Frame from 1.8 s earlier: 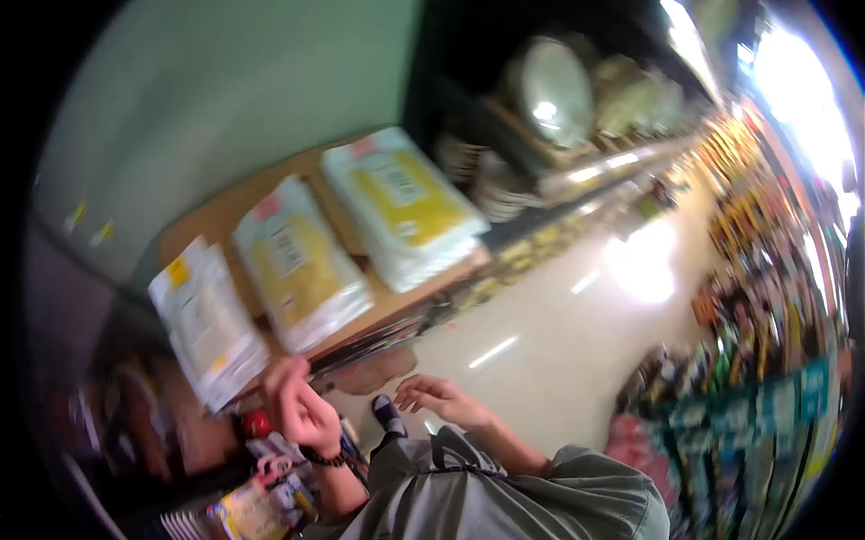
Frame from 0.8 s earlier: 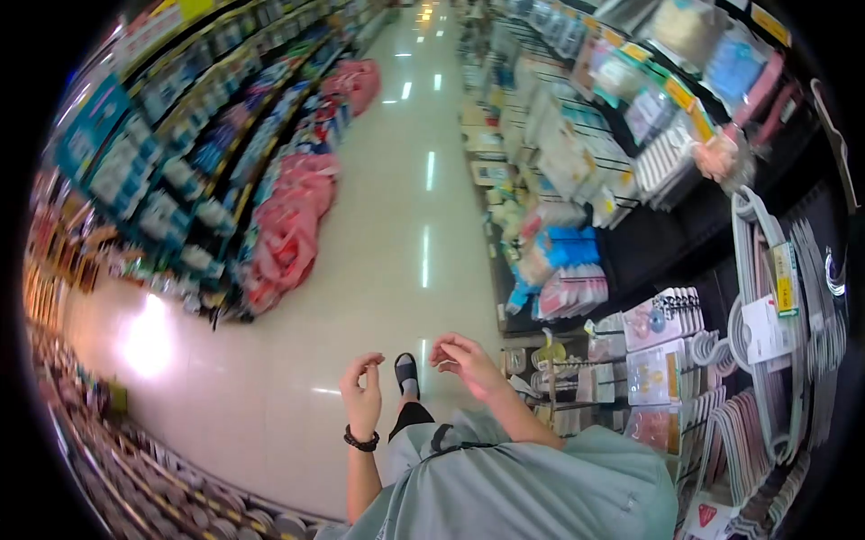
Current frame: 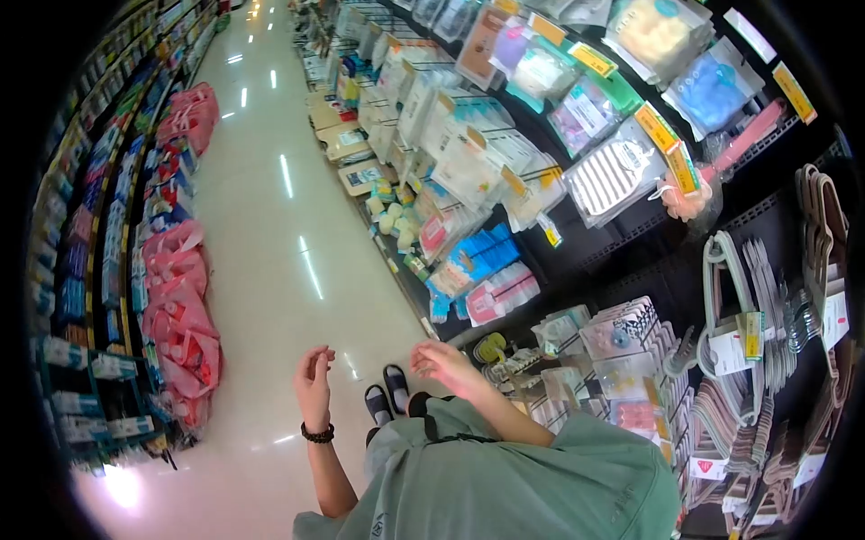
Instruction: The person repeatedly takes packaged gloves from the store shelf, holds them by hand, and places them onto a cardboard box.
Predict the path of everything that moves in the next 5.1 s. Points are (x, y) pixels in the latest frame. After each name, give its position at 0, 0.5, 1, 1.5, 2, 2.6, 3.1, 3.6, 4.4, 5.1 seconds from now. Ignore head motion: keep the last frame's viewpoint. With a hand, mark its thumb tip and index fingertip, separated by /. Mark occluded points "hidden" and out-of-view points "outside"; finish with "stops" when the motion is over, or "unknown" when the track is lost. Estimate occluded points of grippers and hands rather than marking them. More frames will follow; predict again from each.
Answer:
white glove packet with yellow tab: (535, 192) (535, 192) (535, 192) (522, 198) (485, 194) (455, 298) (508, 484) outside outside outside
left hand: (324, 356)/(329, 349) (443, 261)/(448, 259) (500, 197)/(505, 192) (511, 193)/(514, 188) (471, 185)/(476, 191) (441, 283)/(445, 290) (492, 449)/(503, 452) (521, 516)/(533, 515) outside outside
right hand: (423, 350)/(415, 354) (504, 254)/(499, 252) (527, 212)/(532, 214) (526, 210)/(527, 214) (497, 219)/(497, 221) (443, 331)/(442, 332) (480, 498)/(481, 496) outside outside outside

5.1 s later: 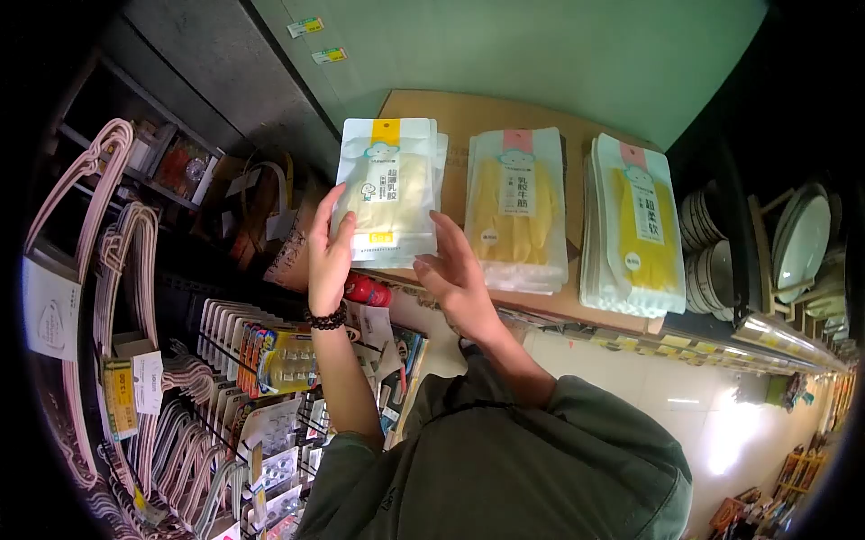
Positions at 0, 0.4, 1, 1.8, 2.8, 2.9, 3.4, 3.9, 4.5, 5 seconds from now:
left hand: (353, 216)/(348, 188) (355, 207)/(347, 184) (358, 469)/(343, 458) outside outside outside outside outside outside outside
right hand: (418, 269)/(431, 217) (420, 280)/(422, 230) (329, 467)/(321, 466) outside outside outside outside outside outside outside

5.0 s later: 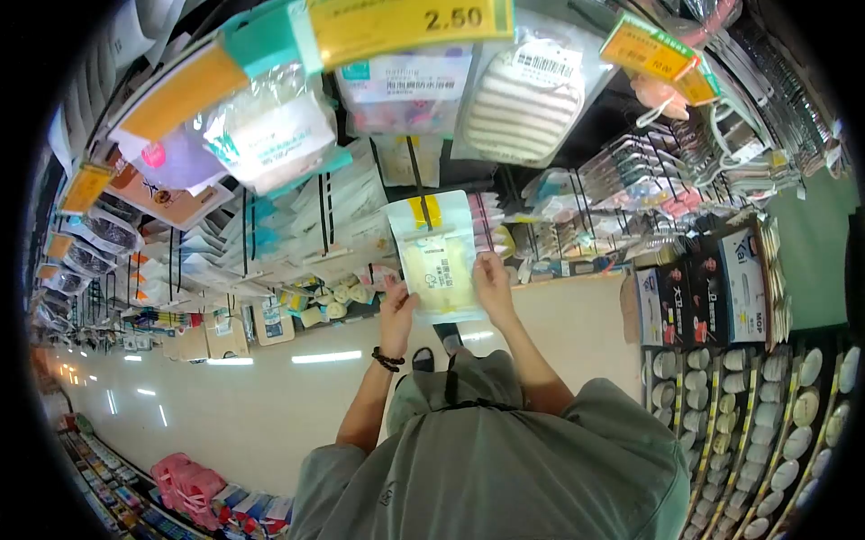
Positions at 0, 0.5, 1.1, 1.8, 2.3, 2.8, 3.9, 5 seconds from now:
white glove packet with yellow tab: (438, 256) (461, 324) (586, 419) (656, 450) (715, 405) (744, 338) (779, 235) (774, 235)
left hand: (415, 295)/(416, 281) (435, 362)/(439, 348) (565, 429)/(572, 419) (653, 447)/(657, 441) (717, 399)/(721, 390) (749, 338)/(752, 327) (782, 228)/(781, 223) (778, 248)/(779, 244)
right hand: (474, 265)/(472, 265) (491, 346)/(489, 342) (579, 457)/(591, 439) (650, 479)/(657, 471) (709, 432)/(714, 424) (744, 370)/(749, 361) (788, 253)/(794, 255) (778, 287)/(780, 279)

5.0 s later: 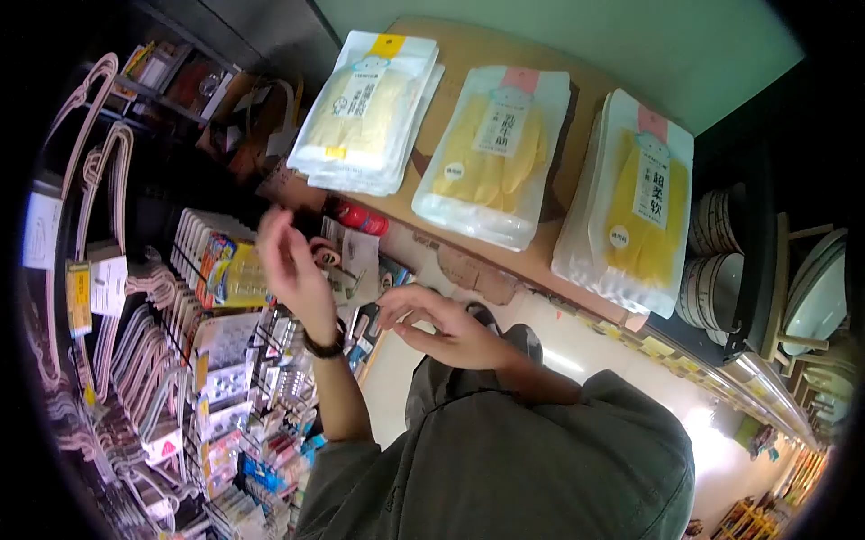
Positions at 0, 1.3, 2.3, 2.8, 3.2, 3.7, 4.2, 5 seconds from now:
white glove packet with yellow tab: (217, 494) (217, 494) (217, 494) (216, 493) (227, 504) outside outside (331, 533)
left hand: (299, 235)/(294, 219) outside (251, 527)/(246, 523) (227, 506)/(220, 501) (233, 510)/(231, 502) outside outside (311, 533)/(314, 532)
right hand: (396, 336)/(379, 306) outside (243, 519)/(243, 517) (218, 494)/(215, 483) (229, 510)/(230, 508) (250, 538)/(250, 535) outside outside

